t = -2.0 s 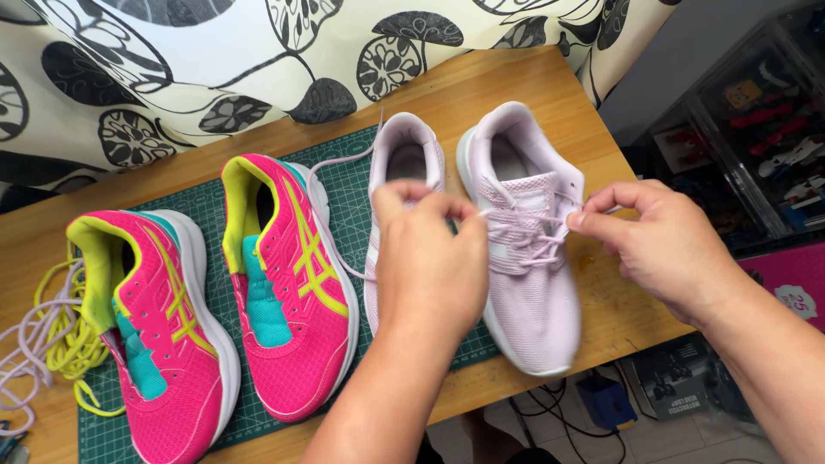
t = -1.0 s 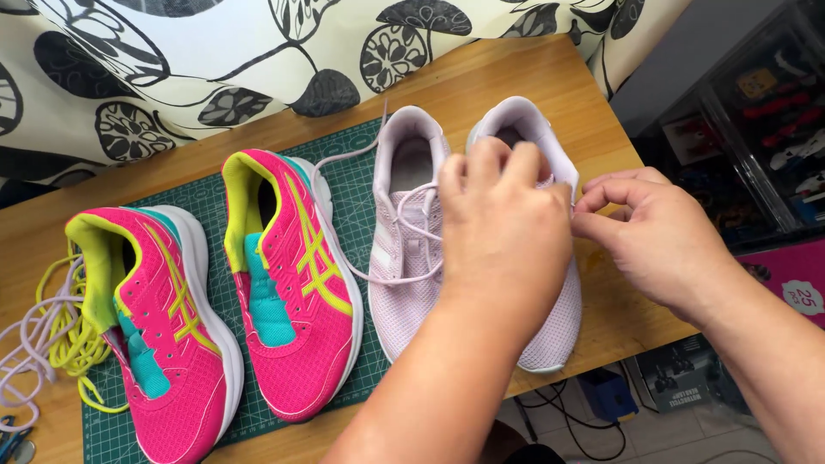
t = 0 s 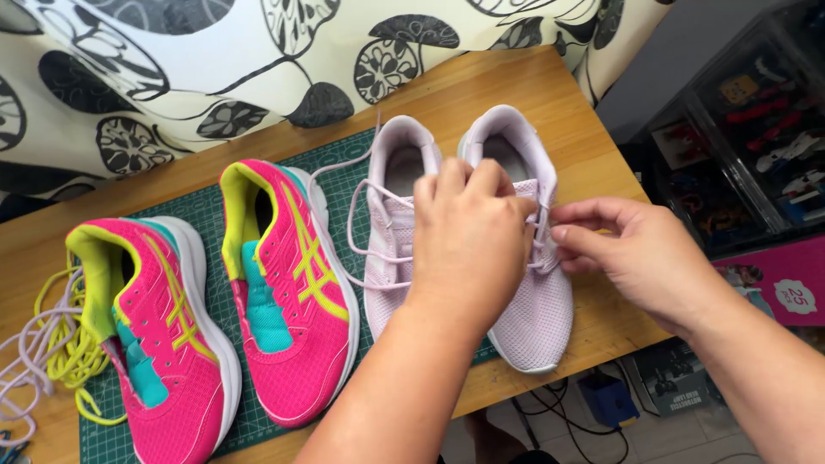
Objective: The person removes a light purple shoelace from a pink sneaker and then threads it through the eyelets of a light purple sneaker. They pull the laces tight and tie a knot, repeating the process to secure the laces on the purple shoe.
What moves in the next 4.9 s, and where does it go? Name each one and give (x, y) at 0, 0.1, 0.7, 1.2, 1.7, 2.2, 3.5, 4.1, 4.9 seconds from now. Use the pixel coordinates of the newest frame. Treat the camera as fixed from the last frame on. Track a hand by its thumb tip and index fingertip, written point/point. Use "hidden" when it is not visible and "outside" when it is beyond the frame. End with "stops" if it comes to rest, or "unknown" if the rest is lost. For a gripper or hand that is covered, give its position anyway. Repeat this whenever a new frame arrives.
light purple shoelace: (387, 206) (387, 206) (529, 232) (520, 235) (523, 235) (515, 261) (511, 267) (534, 248) (555, 219)
left hand: (527, 221)/(533, 211) (532, 228)/(534, 220) (516, 205)/(510, 206) (496, 201)/(493, 204) (505, 195)/(498, 199) (503, 175)/(484, 184) (499, 225)/(479, 223) (486, 228)/(473, 229) (475, 224)/(463, 222)
right hand: (563, 230)/(553, 219) (562, 237)/(554, 230) (561, 220)/(550, 229) (548, 221)/(540, 228) (549, 214)/(549, 234) (524, 240)/(516, 213) (518, 249)/(513, 235) (600, 205)/(588, 227) (741, 118)/(703, 121)

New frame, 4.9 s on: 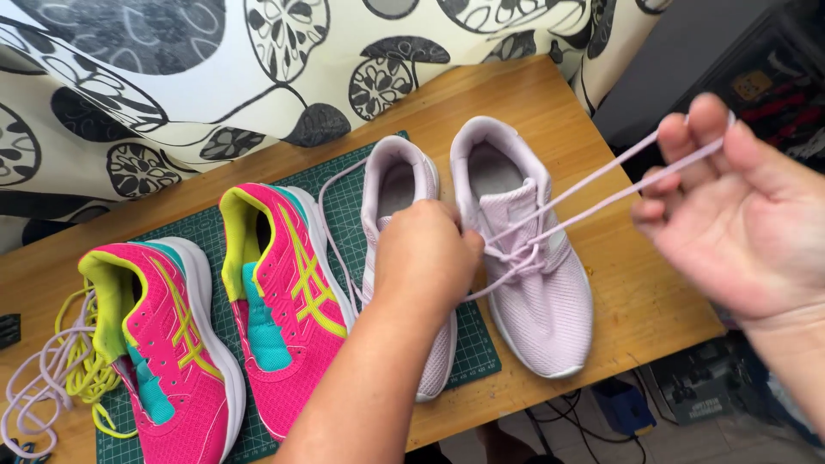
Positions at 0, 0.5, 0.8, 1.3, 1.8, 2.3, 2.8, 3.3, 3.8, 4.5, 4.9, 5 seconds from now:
light purple shoelace: (548, 232) (504, 276) (505, 268) (566, 230) (519, 264) (523, 272) (528, 271) (523, 271) (537, 260) (527, 268) stops
left hand: (470, 238)/(458, 236) (484, 234)/(476, 231) (478, 238)/(470, 237) (479, 236)/(475, 234) (498, 250)/(492, 238) (483, 243)/(485, 256) (497, 243)/(489, 252) (487, 254)/(492, 272) (511, 223)/(489, 260) (499, 243)/(485, 247) (472, 246)/(460, 250) (481, 245)/(471, 261)
right hand: (724, 129)/(687, 132) (496, 238)/(483, 218) (503, 238)/(499, 230) (781, 127)/(773, 125) (521, 248)/(511, 224) (520, 246)/(518, 238) (526, 228)/(533, 238) (516, 238)/(519, 239) (563, 199)/(556, 219) (536, 240)/(568, 250) (567, 229)/(580, 221) (557, 234)/(553, 201)

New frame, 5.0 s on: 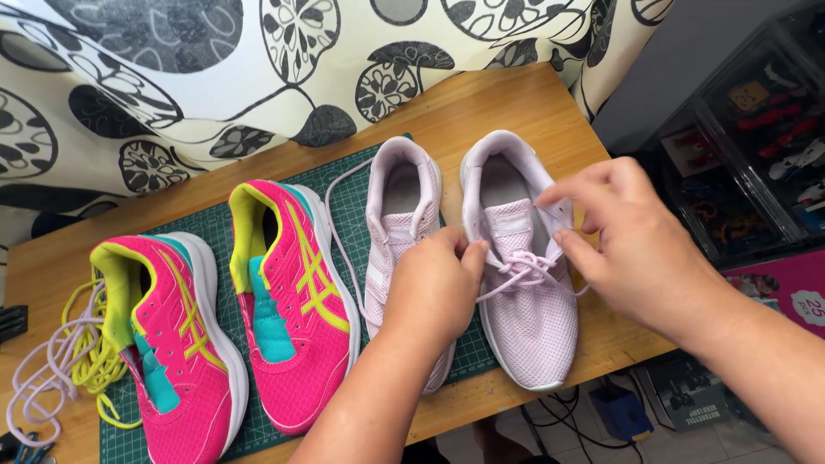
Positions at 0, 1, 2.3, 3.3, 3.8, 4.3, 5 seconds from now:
light purple sneaker: (520, 260) (516, 266) (518, 260) (524, 251) (515, 267) (509, 258) (502, 252)
light purple shoelace: (523, 266) (490, 245) (526, 260) (414, 276) (517, 269) (506, 255) (480, 252)
left hand: (478, 247)/(469, 263) (357, 130)/(382, 144) (516, 275)/(505, 253) (546, 251)/(554, 218) (488, 248)/(488, 253) (422, 217)/(453, 216) (396, 195)/(351, 152)
right hand: (552, 237)/(549, 205) (564, 152)/(567, 130) (538, 259)/(538, 225) (553, 228)/(541, 220) (555, 244)/(537, 216) (553, 241)/(559, 227) (522, 230)/(521, 210)

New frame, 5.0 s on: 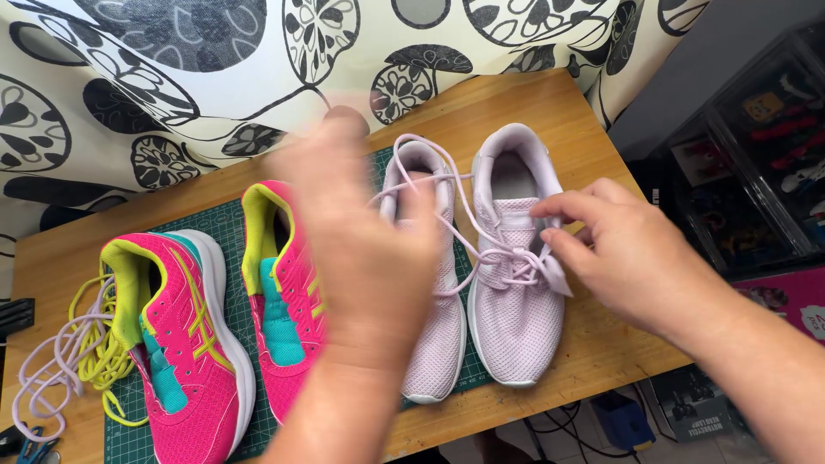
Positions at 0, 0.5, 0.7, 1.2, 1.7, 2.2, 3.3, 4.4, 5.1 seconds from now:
light purple shoelace: (496, 258) (523, 266) (519, 266) (452, 250) (465, 261) (528, 273) (546, 250) (549, 248) (552, 260)
left hand: (415, 197)/(372, 151) (504, 262)/(495, 252) (520, 251)/(481, 250) (333, 149)/(355, 191) (375, 192)/(345, 147) (518, 292)/(510, 253) (511, 286)/(506, 252) (491, 295)/(487, 267) (483, 285)/(496, 236)
right hand: (538, 237)/(538, 216) (543, 249)/(540, 222) (541, 251)/(537, 222) (542, 253)/(535, 250) (542, 248)/(534, 249) (548, 274)/(550, 279) (625, 212)/(663, 160) (644, 194)/(647, 153) (590, 219)/(581, 192)

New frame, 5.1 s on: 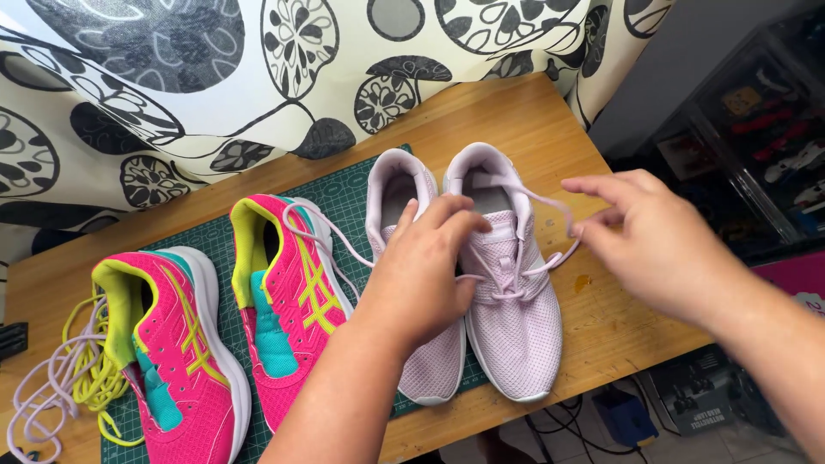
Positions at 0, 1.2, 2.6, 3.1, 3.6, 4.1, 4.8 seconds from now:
light purple shoelace: (541, 258) (499, 283) (534, 250) (499, 279) (559, 244) (497, 288) (495, 284)
left hand: (473, 285)/(484, 237) (478, 258)/(484, 243) (469, 263)/(449, 227) (482, 259)/(466, 220) (469, 250)/(456, 217) (481, 253)/(468, 223) (475, 252)/(469, 227)
right hand: (576, 217)/(568, 190) (501, 276)/(503, 272) (591, 185)/(563, 190) (504, 279)/(490, 259) (677, 136)/(659, 136) (500, 280)/(496, 262) (503, 282)/(497, 261)

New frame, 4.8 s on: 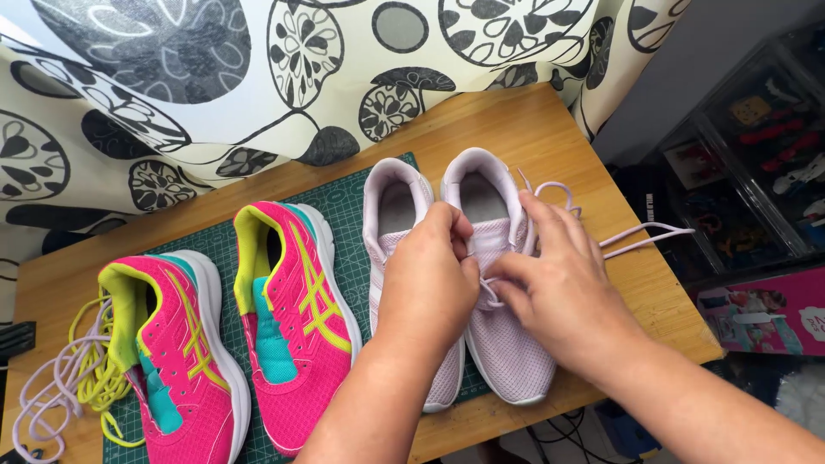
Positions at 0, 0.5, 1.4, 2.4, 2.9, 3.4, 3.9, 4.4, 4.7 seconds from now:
light purple sneaker: (496, 271) (497, 266) (497, 269) (506, 272) (510, 267) (512, 278) (511, 275) (510, 269) (507, 269)
light purple shoelace: (490, 291) (494, 276) (508, 276) (529, 269) (536, 267) (531, 199) (487, 233) (456, 230) (455, 234)
left hand: (469, 260)/(463, 236) (479, 271)/(467, 251) (483, 276)/(470, 287) (476, 264)/(461, 275) (528, 289)/(513, 282) (507, 261)/(492, 250) (501, 265)/(499, 248) (503, 288)/(502, 285) (511, 292)/(511, 283)
right hand: (498, 290)/(492, 268) (506, 270)/(499, 261) (509, 268)/(523, 266) (557, 231)/(539, 246) (544, 277)/(533, 239) (539, 208)/(505, 171) (514, 251)/(539, 245) (522, 255)/(533, 259) (531, 254)/(540, 263)

